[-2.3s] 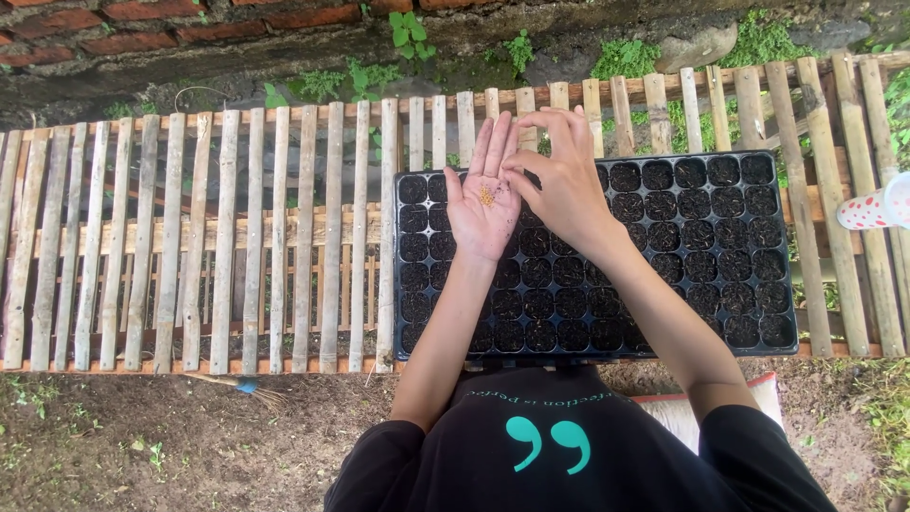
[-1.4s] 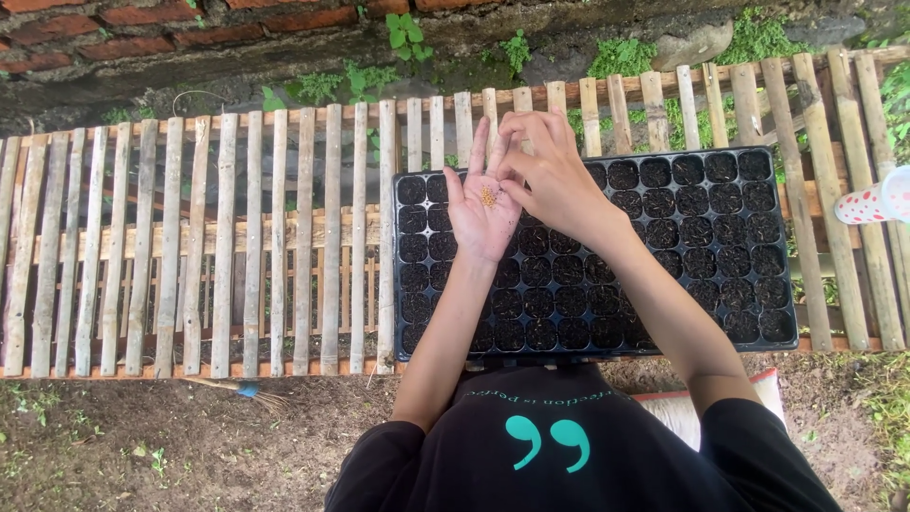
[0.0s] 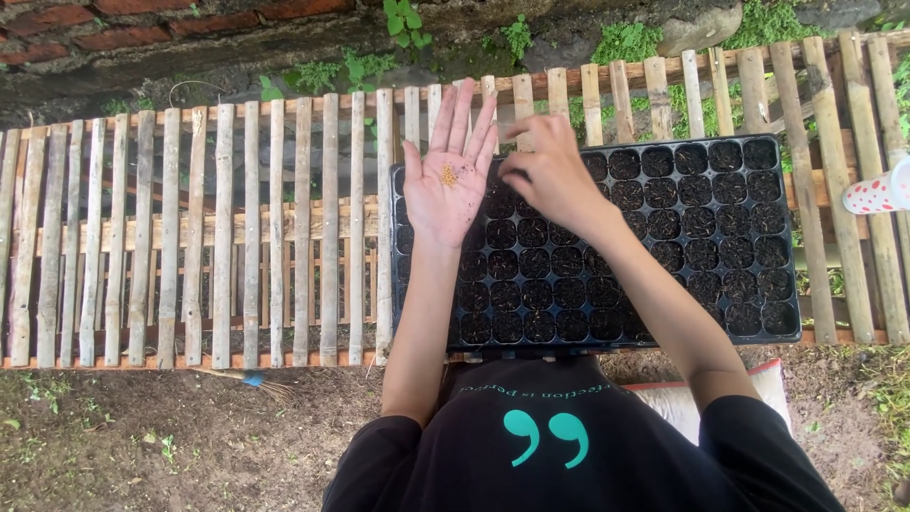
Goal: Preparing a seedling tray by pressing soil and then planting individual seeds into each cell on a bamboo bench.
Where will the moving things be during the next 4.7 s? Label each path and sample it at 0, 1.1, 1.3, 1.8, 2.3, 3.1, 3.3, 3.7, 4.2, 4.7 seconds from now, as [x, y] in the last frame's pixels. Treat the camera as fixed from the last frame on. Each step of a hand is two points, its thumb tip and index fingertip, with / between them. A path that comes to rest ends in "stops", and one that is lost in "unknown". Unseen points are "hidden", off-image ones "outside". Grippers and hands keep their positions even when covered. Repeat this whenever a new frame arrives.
small pile of yellow seeds: [446, 175] [453, 181] [452, 181] [453, 181] [477, 185] [486, 186] [482, 187] [467, 185] stops
left hand: [401, 137]/[454, 91] [408, 148]/[455, 103] [408, 150]/[454, 105] [409, 152]/[455, 105] [431, 153]/[486, 108] [441, 153]/[495, 112] [439, 156]/[491, 114] [422, 156]/[469, 112] stops
right hand: [499, 181]/[505, 179] [496, 190]/[502, 185] [496, 195]/[503, 187] [495, 184]/[504, 183] [484, 190]/[492, 182] [492, 197]/[498, 186] [508, 175]/[513, 175] [532, 165]/[542, 161] [528, 167]/[536, 164] [521, 183]/[524, 167]

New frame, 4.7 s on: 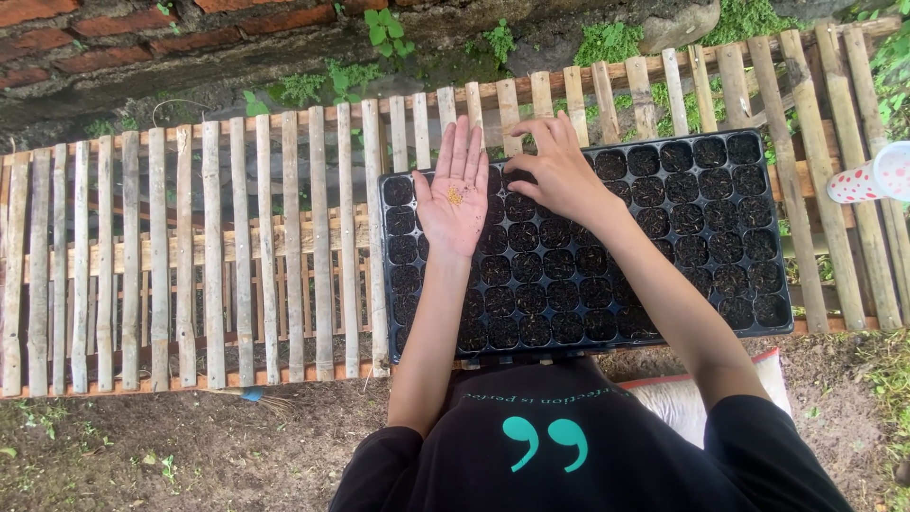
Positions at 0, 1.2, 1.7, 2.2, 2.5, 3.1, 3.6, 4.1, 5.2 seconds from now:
small pile of yellow seeds: [454, 198] [454, 196] [455, 196] [454, 197] [445, 197] [421, 199] [424, 200] [426, 199] [434, 200]
left hand: [410, 169]/[452, 125] [411, 168]/[452, 125] [413, 168]/[454, 125] [412, 170]/[454, 125] [401, 170]/[441, 123] [375, 177]/[408, 130] [379, 178]/[413, 131] [381, 178]/[415, 130] [388, 176]/[426, 130]
right hand: [510, 189]/[511, 173] [501, 211]/[513, 173] [499, 215]/[507, 178] [506, 213]/[513, 177] [511, 200]/[513, 167] [505, 187]/[491, 183] [501, 183]/[489, 182] [500, 185]/[490, 182] [487, 172]/[475, 168]

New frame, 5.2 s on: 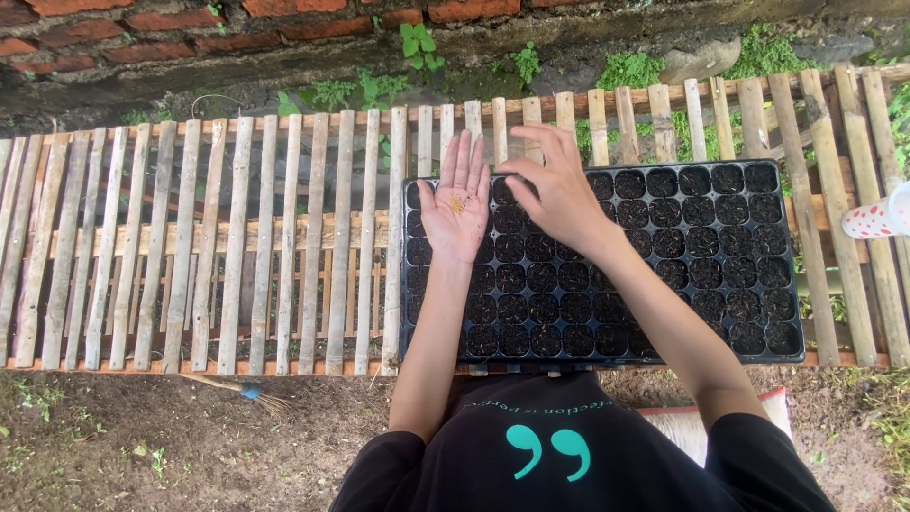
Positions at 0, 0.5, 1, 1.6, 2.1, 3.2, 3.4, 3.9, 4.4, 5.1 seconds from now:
small pile of yellow seeds: [458, 205] [464, 207] [468, 208] [468, 208] [446, 206] [449, 206] [454, 206] [454, 207] [451, 207] [432, 206]
left hand: [415, 179]/[456, 137] [420, 177]/[468, 139] [424, 176]/[470, 140] [429, 179]/[469, 144] [407, 186]/[438, 143] [409, 184]/[442, 143] [413, 183]/[447, 143] [415, 183]/[449, 142] [412, 183]/[444, 142] [392, 185]/[419, 141]
right hand: [513, 180]/[501, 176] [470, 216]/[471, 204] [476, 210]/[480, 205] [487, 200]/[483, 198] [511, 187]/[512, 183] [522, 194]/[521, 179] [521, 189]/[521, 179] [510, 191]/[515, 183] [504, 221]/[502, 194] [509, 210]/[506, 188]

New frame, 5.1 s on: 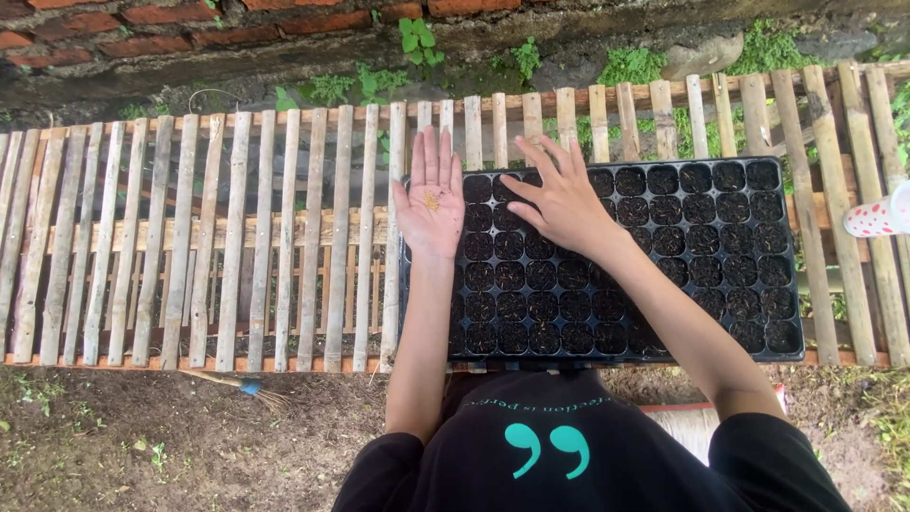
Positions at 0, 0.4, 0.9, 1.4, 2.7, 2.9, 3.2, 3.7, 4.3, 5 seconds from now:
small pile of yellow seeds: [431, 202] [411, 212] [412, 216] [409, 216] [455, 196] stops
left hand: [391, 180]/[418, 136] [369, 192]/[394, 146] [367, 197]/[395, 151] [366, 198]/[390, 151] [407, 169]/[453, 124] [410, 170]/[456, 126] stops
right hand: [508, 206]/[505, 184] [491, 189]/[482, 190] [491, 192]/[482, 194] [481, 195]/[481, 195] [461, 204]/[462, 194] [461, 204]/[463, 198] [466, 200]/[466, 195] [468, 191]/[463, 186] stops

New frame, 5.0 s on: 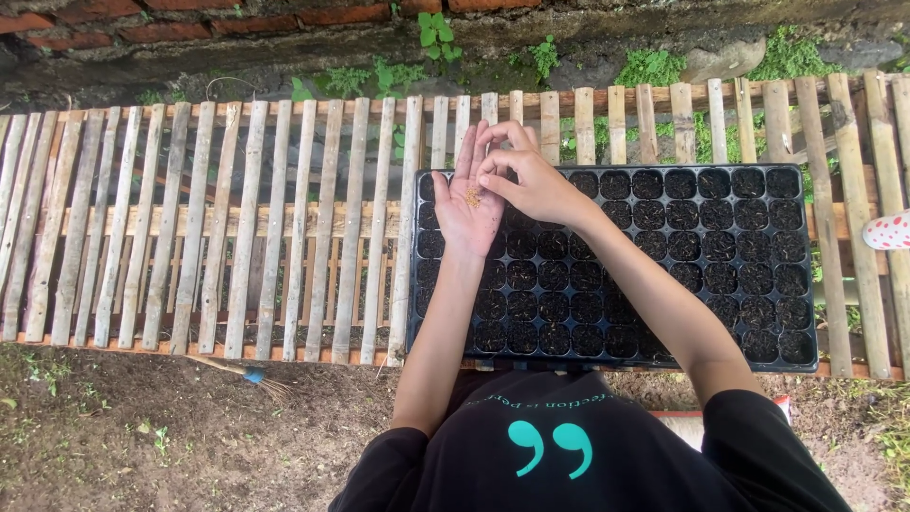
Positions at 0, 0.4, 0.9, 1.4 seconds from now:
right hand: [481, 184]/[484, 184] [478, 187]/[480, 185] [484, 208]/[483, 199] [484, 192]/[496, 199]

